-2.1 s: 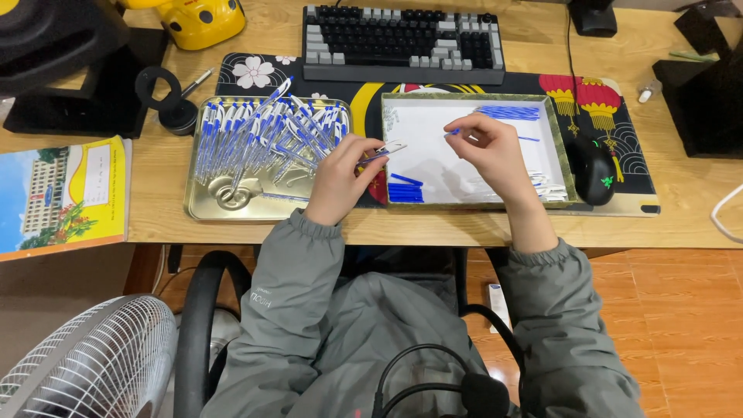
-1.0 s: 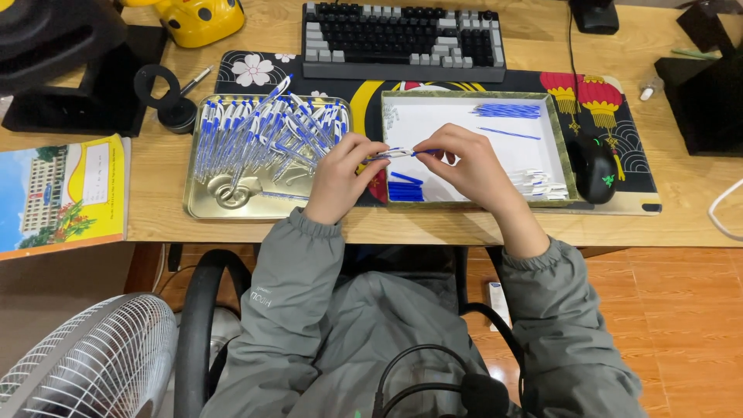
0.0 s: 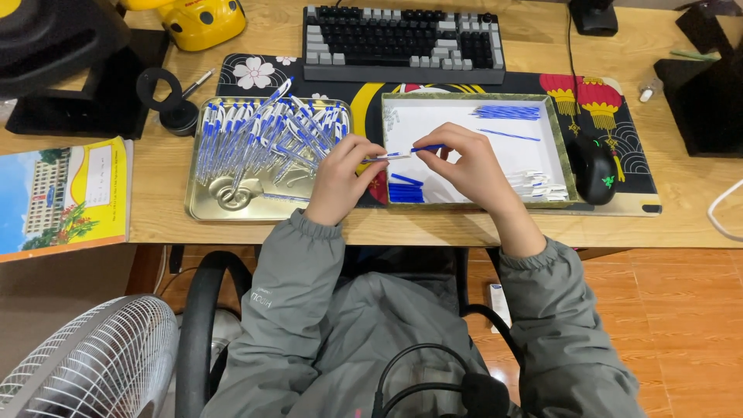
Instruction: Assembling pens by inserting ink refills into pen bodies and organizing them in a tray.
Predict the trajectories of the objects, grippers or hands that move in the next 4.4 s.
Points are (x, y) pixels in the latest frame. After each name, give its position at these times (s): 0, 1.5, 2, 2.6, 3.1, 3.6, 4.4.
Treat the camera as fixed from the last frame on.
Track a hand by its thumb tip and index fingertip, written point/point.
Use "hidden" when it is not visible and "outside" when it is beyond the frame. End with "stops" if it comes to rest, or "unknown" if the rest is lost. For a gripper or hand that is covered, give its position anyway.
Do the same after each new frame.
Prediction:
blue pen plunger: (426, 149) (415, 151) (424, 149) (422, 154) (404, 145) (395, 142) (397, 152)
right hand: (420, 154)/(411, 146) (424, 154)/(401, 133) (428, 159)/(414, 128) (413, 159)/(407, 148) (426, 168)/(416, 142) (432, 159)/(420, 185) (423, 179)/(412, 151)

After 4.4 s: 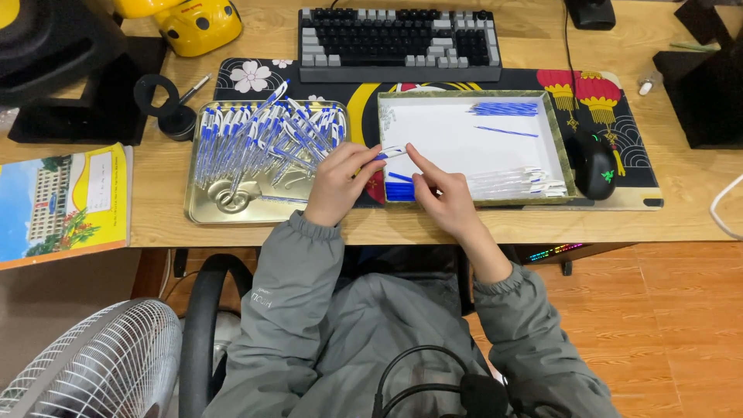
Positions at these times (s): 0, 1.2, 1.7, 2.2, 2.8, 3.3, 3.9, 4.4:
clear pen barrel with white clip: hidden hidden hidden hidden hidden (406, 145) (346, 115) (343, 121)
left hand: (381, 161)/(382, 150) (353, 141)/(355, 138) (364, 145)/(369, 142) (365, 145)/(368, 144) (366, 146)/(371, 145) (386, 160)/(382, 130) (348, 140)/(346, 119) (350, 139)/(356, 124)
right hand: (420, 177)/(409, 150) (499, 115)/(493, 127) (468, 149)/(466, 145) (415, 162)/(414, 158) (477, 176)/(474, 174) (423, 139)/(420, 129) (389, 179)/(390, 154) (389, 175)/(388, 156)

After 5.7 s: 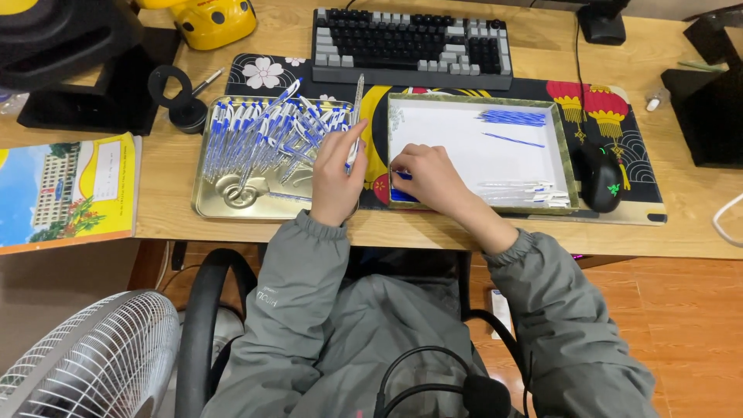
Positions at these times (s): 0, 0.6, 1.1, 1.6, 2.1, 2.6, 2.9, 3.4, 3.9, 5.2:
clear pen barrel with white clip: (355, 120) (371, 139) (367, 155) (377, 155) (377, 154) (385, 145) stops
blue ink refill: (514, 139) (514, 139) (514, 139) (514, 139) (514, 139) (514, 139) (512, 139) (495, 130) (478, 134) (381, 144)
small metal spring: hidden (413, 145) (409, 146) (397, 151) hidden hidden hidden hidden hidden hidden
left hand: (362, 147)/(366, 119) (382, 156)/(381, 140) (381, 157)/(371, 145) (380, 156)/(376, 148) stops
right hand: (390, 175)/(394, 169) (416, 139)/(411, 142) (418, 146)/(408, 141) (413, 155)/(399, 148) (403, 159)/(394, 149) (454, 135)/(449, 125) (522, 147)/(522, 143) (504, 146)/(494, 141) (483, 131)/(484, 116) (417, 179)/(416, 172)

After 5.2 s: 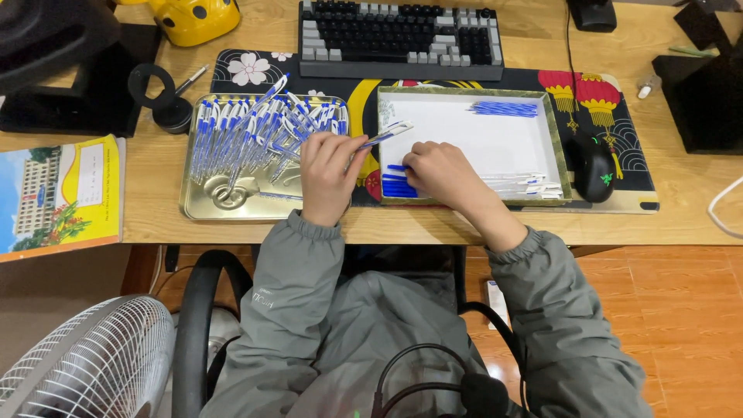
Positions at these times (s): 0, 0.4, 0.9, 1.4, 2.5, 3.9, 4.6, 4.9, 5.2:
clear pen barrel with white clip: (371, 140) (385, 151) (377, 143) (380, 146) (378, 148) (378, 141) (385, 152) (387, 152) (381, 147)
blue pen plunger: (397, 175) (405, 151) (441, 127) (430, 138) (432, 140) (406, 134) (415, 149) (417, 148) (406, 140)
left hand: (368, 149)/(367, 139) (377, 157)/(379, 148) (370, 152)/(370, 143) (368, 151)/(369, 145) (369, 151)/(369, 148) (353, 154)/(378, 136) (364, 160)/(385, 148) (366, 160)/(389, 147) (361, 158)/(383, 140)
right hand: (410, 174)/(409, 167) (398, 154)/(393, 147) (442, 123)/(430, 121) (430, 140)/(422, 133) (435, 153)/(446, 104) (411, 194)/(426, 213) (426, 179)/(434, 143) (422, 184)/(434, 144) (410, 198)/(428, 220)

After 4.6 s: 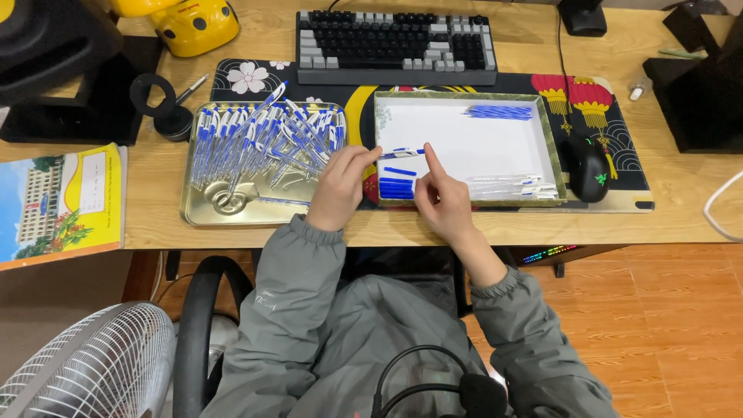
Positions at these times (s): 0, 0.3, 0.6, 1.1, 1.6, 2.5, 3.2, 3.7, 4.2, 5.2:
clear pen barrel with white clip: (382, 156) (383, 156) (377, 151) (379, 151) (371, 139) hidden hidden hidden hidden hidden
blue pen plunger: (411, 152) (412, 151) (402, 143) (406, 144) (392, 116) hidden hidden hidden hidden hidden
clear pen barrel with white clip: hidden hidden hidden hidden hidden hidden (478, 132) (350, 165) (348, 145) (367, 151)
left hand: (362, 164)/(382, 151) (364, 164)/(386, 151) (358, 162)/(379, 144) (363, 161)/(376, 152) (367, 156)/(368, 138) (370, 163)/(378, 154) (372, 163)/(379, 156) (367, 160)/(367, 146) (358, 150)/(351, 145) (367, 161)/(363, 154)
right hand: (422, 182)/(429, 146) (418, 187)/(430, 147) (408, 200)/(426, 223) (408, 197)/(427, 220) (406, 195)/(426, 217) (468, 163)/(467, 158) (477, 142)/(477, 128) (371, 179)/(370, 165) (389, 112)/(388, 105) (407, 122)/(403, 113)

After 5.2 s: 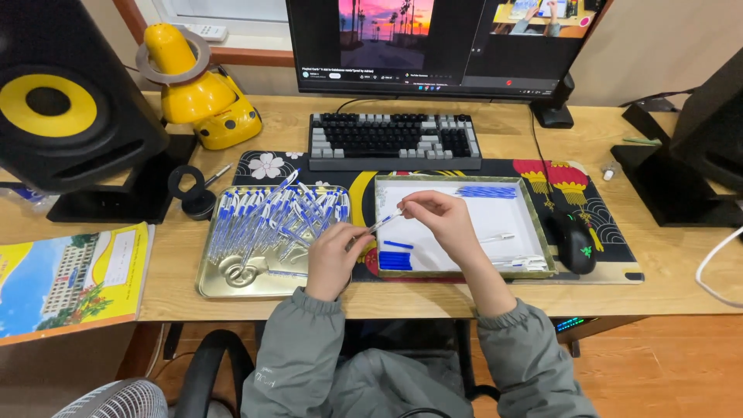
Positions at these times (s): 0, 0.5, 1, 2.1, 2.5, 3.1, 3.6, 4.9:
clear pen barrel with white clip: (370, 230) (369, 229) (371, 233) (375, 226) (375, 226) (375, 228) (376, 231) (386, 239)
blue ink refill: hidden hidden hidden hidden hidden (482, 171) (446, 203) (380, 242)
left hand: (370, 238)/(367, 233) (369, 237)/(367, 232) (369, 241)/(366, 236) (374, 236)/(371, 232) (373, 236)/(370, 232) (373, 237)/(371, 233) (374, 239)/(374, 233) (382, 247)/(382, 238)
right hand: (405, 206)/(401, 198) (399, 211)/(395, 204) (403, 218)/(396, 209) (492, 202)/(490, 194) (499, 197)/(495, 190) (481, 189)/(473, 181) (457, 198)/(456, 191) (395, 247)/(390, 241)

